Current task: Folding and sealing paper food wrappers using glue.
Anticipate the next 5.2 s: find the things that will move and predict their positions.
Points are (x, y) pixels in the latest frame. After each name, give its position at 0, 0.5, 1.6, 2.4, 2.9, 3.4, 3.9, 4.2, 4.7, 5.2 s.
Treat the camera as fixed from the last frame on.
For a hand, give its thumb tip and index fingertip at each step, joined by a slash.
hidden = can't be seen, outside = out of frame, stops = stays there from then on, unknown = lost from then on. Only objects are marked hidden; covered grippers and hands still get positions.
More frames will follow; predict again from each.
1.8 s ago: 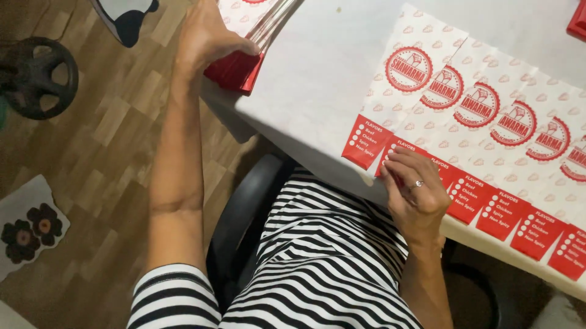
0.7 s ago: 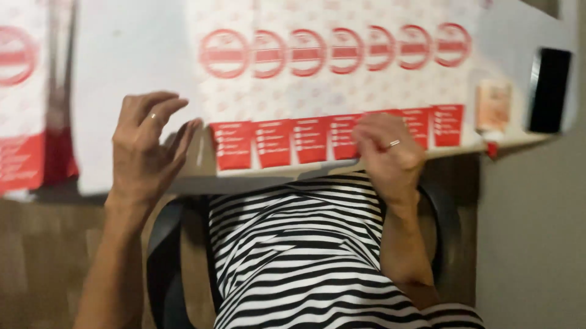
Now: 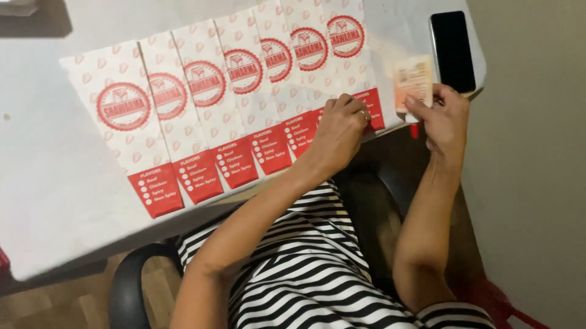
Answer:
glue bottle with red nozzle: (414, 90) (438, 117) (449, 121) (415, 122) (431, 124) (383, 130) (402, 129) (381, 133) (387, 132) (338, 144)
left hand: (363, 121)/(364, 126) (365, 130)/(361, 124) (367, 124)/(362, 119) (351, 122)/(361, 119) (332, 122)/(334, 127) (335, 149)/(331, 138) (333, 139)/(330, 135) (321, 138)/(331, 137) (303, 144)/(301, 148) (303, 162)/(298, 151)
right hand: (399, 97)/(417, 85) (412, 122)/(443, 112) (431, 125)/(449, 122) (398, 131)/(417, 122) (421, 131)/(440, 117) (366, 144)/(382, 133) (388, 138)/(410, 126) (362, 145)/(385, 131) (380, 138)/(395, 121) (330, 156)/(346, 140)

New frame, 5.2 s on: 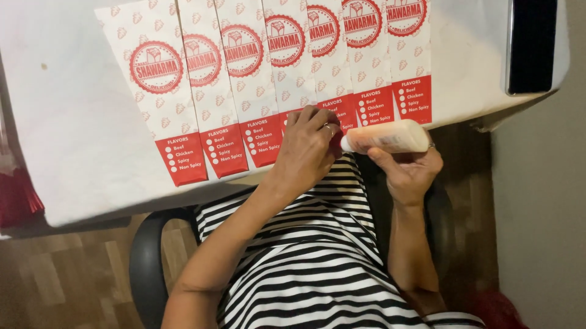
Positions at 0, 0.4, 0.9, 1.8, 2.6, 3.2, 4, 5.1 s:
glue bottle with red nozzle: (386, 138) (413, 137) (429, 134) (376, 138) (382, 142) (309, 148) (304, 149) (269, 151)
left hand: (339, 150)/(335, 138) (341, 139)/(337, 136) (314, 134)/(334, 134) (306, 154)/(302, 149) (265, 142)/(281, 139) (266, 170)/(269, 153) (253, 153)/(265, 155) (232, 182)/(223, 166)
right hand: (369, 147)/(390, 132) (391, 144)/(417, 130) (415, 134)/(434, 118) (366, 150)/(384, 137) (370, 150)/(393, 123) (304, 160)/(313, 140) (295, 158)/(308, 141) (264, 164)/(273, 146)

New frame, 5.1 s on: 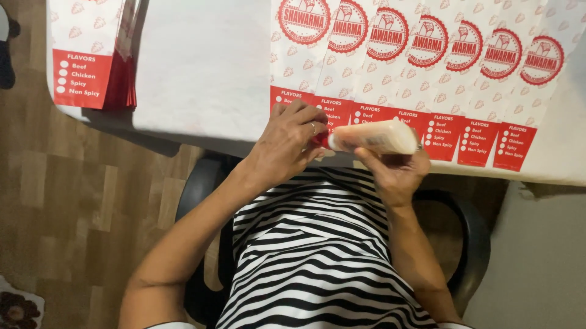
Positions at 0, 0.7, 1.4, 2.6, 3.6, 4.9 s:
glue bottle with red nozzle: (374, 138) (372, 140) (340, 128) (571, 154) (346, 132) (569, 171)
left hand: (323, 153)/(325, 135) (313, 131)/(327, 137) (281, 143)/(281, 132) (289, 124)/(289, 120) (280, 131)/(283, 125) (442, 150)/(452, 147)
right hand: (361, 148)/(380, 135) (361, 149)/(379, 138) (333, 139)/(346, 123) outside/(576, 157) (337, 142)/(367, 123) (582, 163)/outside

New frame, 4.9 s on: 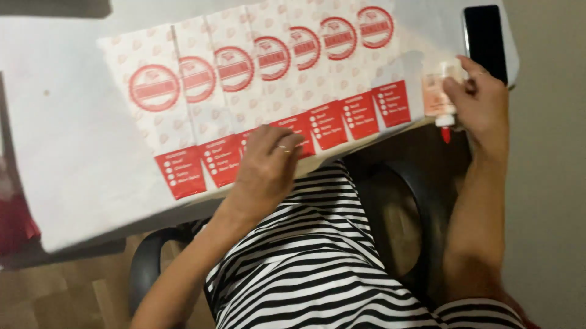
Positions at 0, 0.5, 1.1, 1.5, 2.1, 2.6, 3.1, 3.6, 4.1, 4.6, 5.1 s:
glue bottle with red nozzle: (443, 93) (452, 69) stops
red and white shawarma wrapper: (381, 50) (372, 31) (372, 34) stops
red and white shawarma wrapper: (346, 64) (346, 64) (346, 64) (346, 64) (346, 64) (346, 64) (346, 64) (346, 64) (346, 64) (339, 49) (339, 54)
left hand: (298, 144)/(299, 139) (394, 110)/(397, 100) (387, 114)/(389, 102) (391, 113)/(389, 105) (394, 111)/(391, 110) (384, 107)/(382, 105) (380, 119)/(383, 103) (382, 111)/(384, 97) (354, 120)/(361, 113) (358, 121)/(352, 123) (351, 123)/(350, 129)
right hand: (448, 81)/(458, 58) (403, 108)/(401, 96) (413, 109)/(408, 93) (410, 102)/(408, 99) (410, 105)/(409, 106) (400, 101)/(411, 95) (404, 92)/(414, 82) (391, 99)/(410, 81) (387, 109)/(393, 95) (371, 118)/(371, 113) (370, 115)/(373, 115)

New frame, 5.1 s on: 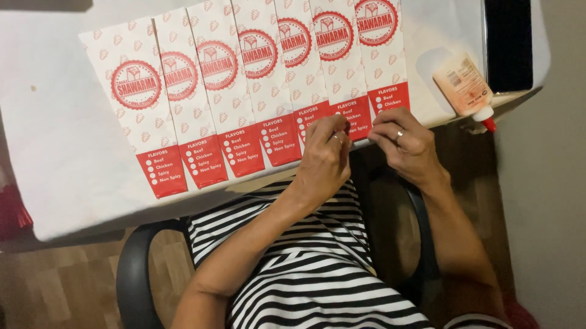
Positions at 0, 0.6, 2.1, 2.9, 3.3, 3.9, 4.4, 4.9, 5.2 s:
left hand: (346, 137)/(345, 144) (343, 140)/(345, 136) (309, 145)/(305, 144) (307, 144)/(303, 147) (309, 147)/(305, 147) (314, 144)/(308, 143) (272, 165)/(268, 159) (273, 164)/(269, 163) (271, 161)/(271, 164)
right hand: (368, 131)/(372, 131) (361, 124)/(364, 120) (322, 145)/(319, 137) (327, 140)/(333, 139) (309, 140)/(314, 131) (323, 137)/(318, 133) (279, 166)/(275, 156) (285, 160)/(282, 158) (287, 154)/(290, 155)

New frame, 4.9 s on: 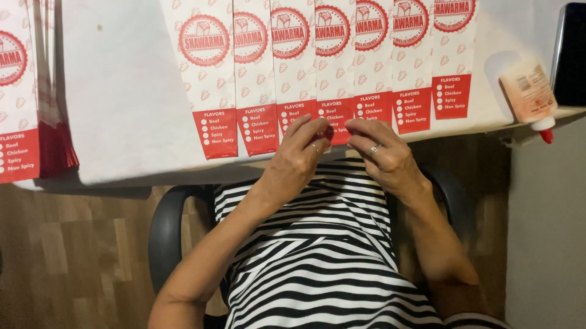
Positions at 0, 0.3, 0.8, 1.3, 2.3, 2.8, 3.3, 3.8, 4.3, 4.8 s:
red and white shawarma wrapper: (293, 69) (293, 69) (293, 69) (293, 69) (288, 69) (290, 71) (288, 71) (285, 72) (276, 75) (276, 75)
left hand: (331, 143)/(327, 142) (329, 140)/(327, 144) (326, 139)/(325, 135) (339, 133)/(330, 131) (288, 148)/(284, 148) (287, 143)/(283, 147) (280, 145)/(282, 139) (286, 142)/(292, 140) (245, 153)/(243, 148) (245, 155)/(243, 156)
right hand: (347, 141)/(344, 138) (349, 136)/(351, 137) (336, 132)/(350, 124) (350, 128)/(350, 124) (300, 144)/(299, 143) (304, 140)/(310, 141) (302, 134)/(302, 129) (306, 137)/(304, 133) (258, 154)/(259, 146) (261, 155)/(263, 153)

